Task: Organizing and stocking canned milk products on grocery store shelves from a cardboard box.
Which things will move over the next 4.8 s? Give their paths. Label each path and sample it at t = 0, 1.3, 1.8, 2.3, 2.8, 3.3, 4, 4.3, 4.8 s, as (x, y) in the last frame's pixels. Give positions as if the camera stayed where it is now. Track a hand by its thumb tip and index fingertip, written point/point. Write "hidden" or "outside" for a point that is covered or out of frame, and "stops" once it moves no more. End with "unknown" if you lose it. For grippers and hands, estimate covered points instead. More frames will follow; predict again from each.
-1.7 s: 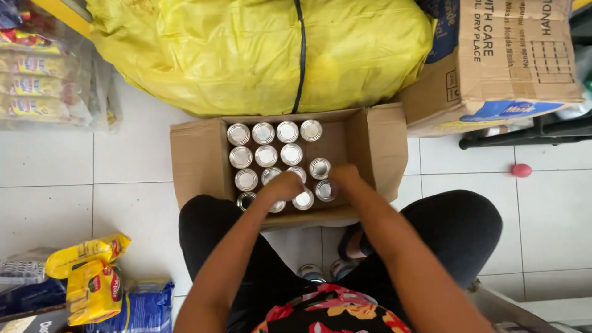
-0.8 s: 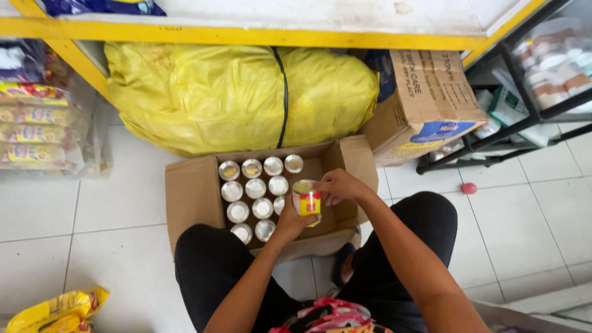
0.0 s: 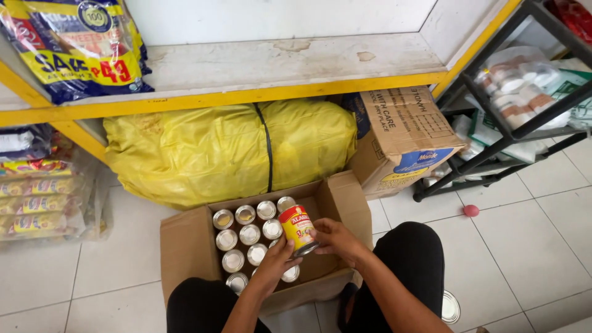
red and yellow Alaska milk can: (299, 230) outside outside outside outside outside stops
red and yellow Alaska milk can: (290, 272) (290, 272) (290, 272) (290, 272) (290, 272) (290, 272) (290, 272) (312, 243) (310, 236)
left hand: (292, 241)/(294, 231) outside outside outside outside outside (307, 228)/(306, 230) (302, 242)/(303, 239) (317, 256)/(304, 234)
right hand: (311, 230)/(309, 228) outside outside outside outside outside (330, 243)/(327, 236) (311, 264)/(315, 247) (316, 241)/(318, 233)

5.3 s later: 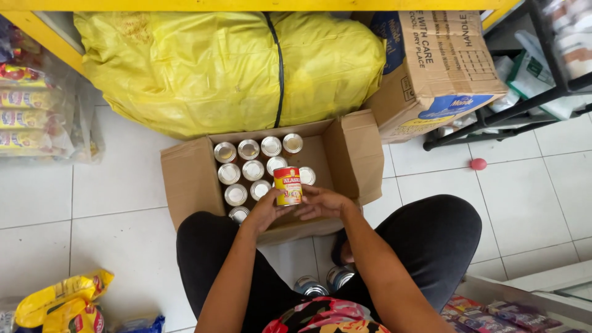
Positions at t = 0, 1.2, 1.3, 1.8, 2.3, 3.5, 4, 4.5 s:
red and yellow Alaska milk can: (288, 186) (534, 34) outside hidden hidden hidden hidden hidden
left hand: (283, 190)/(287, 186) (433, 60)/(448, 6) (570, 5)/outside unknown
right hand: (303, 201)/(295, 185) (498, 81)/(530, 16) outside unknown

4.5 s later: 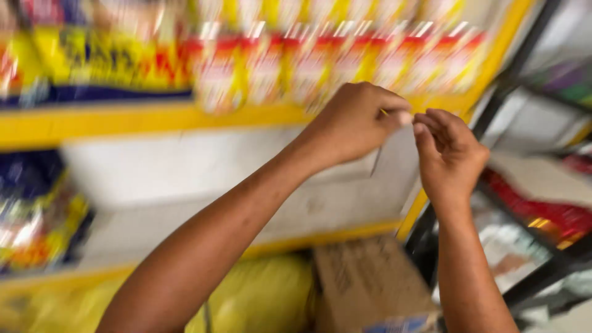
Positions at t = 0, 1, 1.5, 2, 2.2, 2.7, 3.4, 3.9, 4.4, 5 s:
red and yellow Alaska milk can: hidden outside outside outside outside outside (334, 108) outside outside outside
left hand: (403, 116)/(405, 107) outside outside outside outside outside (330, 140)/(319, 92) outside outside outside
right hand: (418, 125)/(427, 112) outside outside outside outside outside (369, 134)/(371, 113) outside outside outside

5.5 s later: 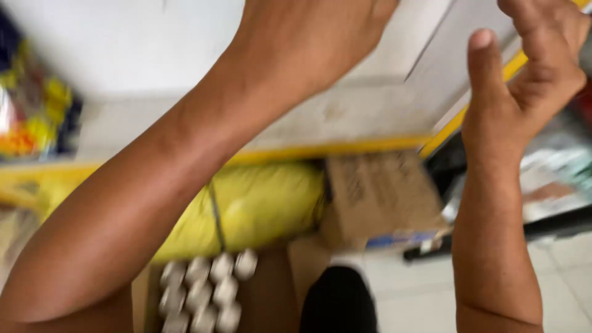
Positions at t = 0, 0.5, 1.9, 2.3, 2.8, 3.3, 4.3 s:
red and yellow Alaska milk can: (210, 297) (210, 297) (256, 286) (250, 284) (245, 254) (365, 111) outside
right hand: (479, 45)/(500, 10) (247, 290)/(249, 277) (257, 288)/(256, 283) (257, 285)/(255, 297) (255, 270)/(259, 250) (374, 144)/(388, 107) outside

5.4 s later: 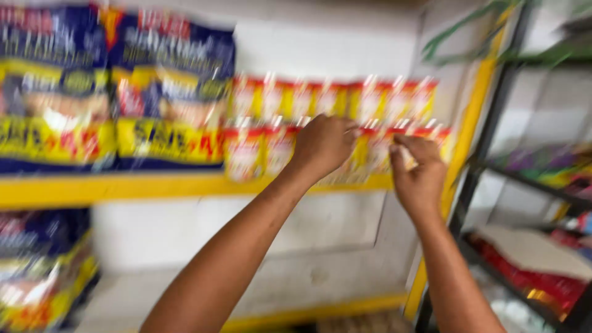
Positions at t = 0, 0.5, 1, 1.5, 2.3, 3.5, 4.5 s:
red and yellow Alaska milk can: outside outside outside outside outside (296, 253) (375, 26)
left hand: (354, 137)/(356, 129) outside outside outside outside (277, 296)/(269, 257) (367, 40)/(355, 38)
right hand: (394, 148)/(397, 138) outside outside outside outside (302, 303)/(308, 262) (389, 32)/(395, 26)

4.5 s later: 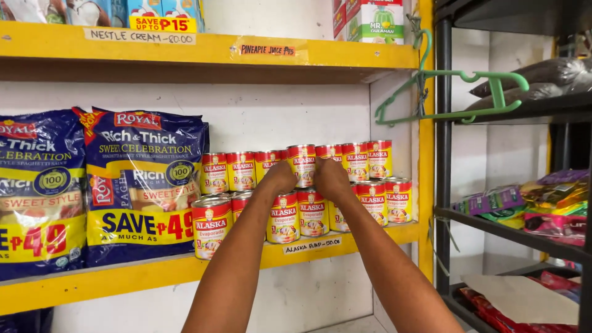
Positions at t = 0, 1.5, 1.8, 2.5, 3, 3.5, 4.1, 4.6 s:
red and yellow Alaska milk can: (302, 166) hidden hidden hidden hidden hidden (310, 144) (310, 144)
red and yellow Alaska milk can: outside outside outside outside outside outside (285, 217) (285, 137)
left hand: (298, 178)/(288, 177) outside outside outside outside outside (267, 249)/(253, 204) (284, 146)/(278, 141)
right hand: (311, 173)/(316, 167) outside outside outside outside outside (292, 243)/(298, 208) (297, 144)/(294, 129)

